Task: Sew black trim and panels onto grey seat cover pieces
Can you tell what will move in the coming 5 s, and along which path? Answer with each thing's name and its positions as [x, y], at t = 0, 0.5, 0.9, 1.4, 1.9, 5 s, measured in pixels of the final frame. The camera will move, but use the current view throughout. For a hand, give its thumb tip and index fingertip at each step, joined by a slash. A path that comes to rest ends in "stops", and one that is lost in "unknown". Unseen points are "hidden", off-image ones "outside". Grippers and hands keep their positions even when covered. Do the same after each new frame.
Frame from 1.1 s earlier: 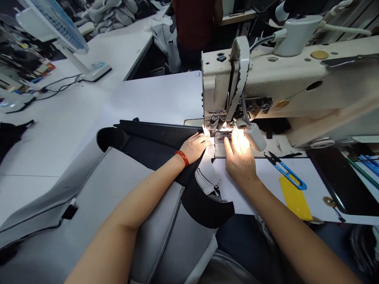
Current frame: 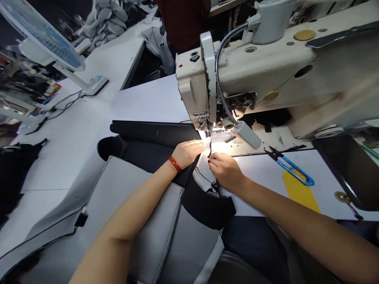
grey seat cover with black panels: [136, 204] [141, 203] [143, 203] [142, 199] [144, 195] [131, 168]
left hand: [202, 151]/[206, 150] [206, 151]/[209, 151] [205, 146]/[207, 145] [205, 153]/[209, 150] [205, 145]/[209, 144] [137, 208]/[149, 195]
right hand: [209, 162]/[208, 172] [214, 160]/[212, 171] [216, 159]/[216, 167] [216, 167]/[217, 173] [221, 161]/[218, 166] unknown

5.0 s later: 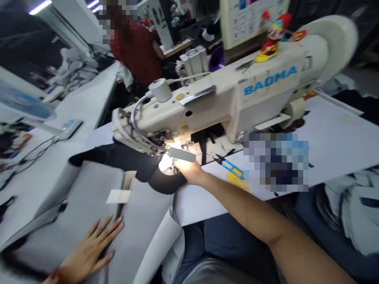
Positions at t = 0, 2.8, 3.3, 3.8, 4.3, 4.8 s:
grey seat cover with black panels: [104, 205] [80, 192] stops
left hand: [113, 245]/[126, 227] [165, 164]/[169, 165] [168, 167]/[170, 169] [168, 163]/[171, 164] [167, 163]/[171, 162] [166, 165]/[170, 165]

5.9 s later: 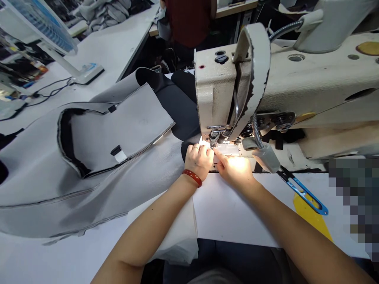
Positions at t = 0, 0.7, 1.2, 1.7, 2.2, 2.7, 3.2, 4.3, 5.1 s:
grey seat cover with black panels: [107, 154] [106, 151] [112, 150] [125, 146] [97, 155] [74, 156] [78, 157] [78, 160] [72, 231]
left hand: [207, 148]/[207, 154] [209, 148]/[208, 154] [204, 151]/[209, 152] [204, 148]/[208, 150] [195, 153]/[198, 153] [155, 167]/[151, 160] [145, 197]/[142, 181] [139, 201]/[135, 193] [114, 281]/[113, 257]
right hand: [223, 162]/[216, 149] [222, 162]/[214, 152] [253, 191]/[238, 179] [352, 201]/outside [353, 196]/outside [188, 196]/[179, 183] [170, 161]/[157, 154] [172, 163]/[155, 161] unknown

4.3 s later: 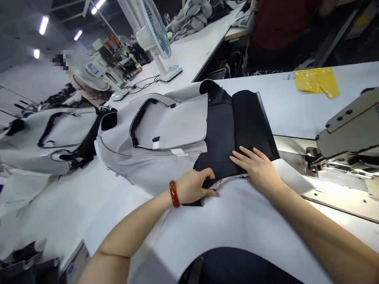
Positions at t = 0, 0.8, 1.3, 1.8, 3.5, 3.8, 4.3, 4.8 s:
grey seat cover with black panels: [175, 138] [165, 192] [159, 185] [165, 192] [220, 147] [217, 151] [188, 151] [199, 148]
left hand: [216, 192]/[213, 183] [191, 253]/[185, 230] [238, 141]/[242, 133] [259, 144]/[260, 142] [296, 181]/[288, 183] [288, 190]/[278, 194] [282, 182]/[289, 185] [307, 163]/[308, 165]

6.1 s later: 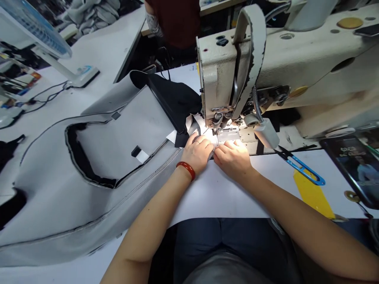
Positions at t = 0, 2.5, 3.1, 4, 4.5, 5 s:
grey seat cover with black panels: [115, 158] [72, 192] [103, 207] [133, 204] [146, 159] [113, 169]
left hand: [209, 148]/[210, 151] [221, 217]/[224, 204] [205, 148]/[207, 152] [213, 141]/[215, 139] [204, 139]/[211, 139] [208, 144]/[215, 142]
right hand: [217, 149]/[220, 158] outside [212, 211]/[190, 208] [234, 177]/[216, 172] [230, 160]/[219, 162] [221, 170]/[208, 168]

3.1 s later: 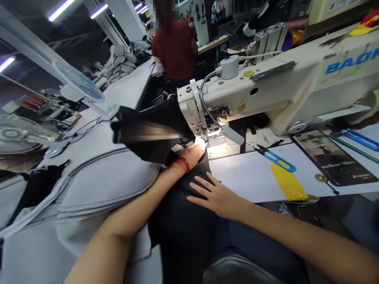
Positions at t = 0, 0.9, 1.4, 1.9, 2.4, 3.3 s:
grey seat cover with black panels: [127, 193] [146, 193] [154, 160] [133, 169] [139, 172] [152, 173]
left hand: [198, 152]/[201, 155] [205, 147]/[208, 146] [197, 146]/[204, 146] [201, 149]/[207, 148] [203, 151]/[204, 152] [205, 147]/[206, 148]
right hand: [205, 200]/[187, 197] [221, 172]/[207, 169] [217, 159]/[209, 162] [212, 168]/[202, 168] [215, 168]/[210, 168] [204, 174]/[196, 170]

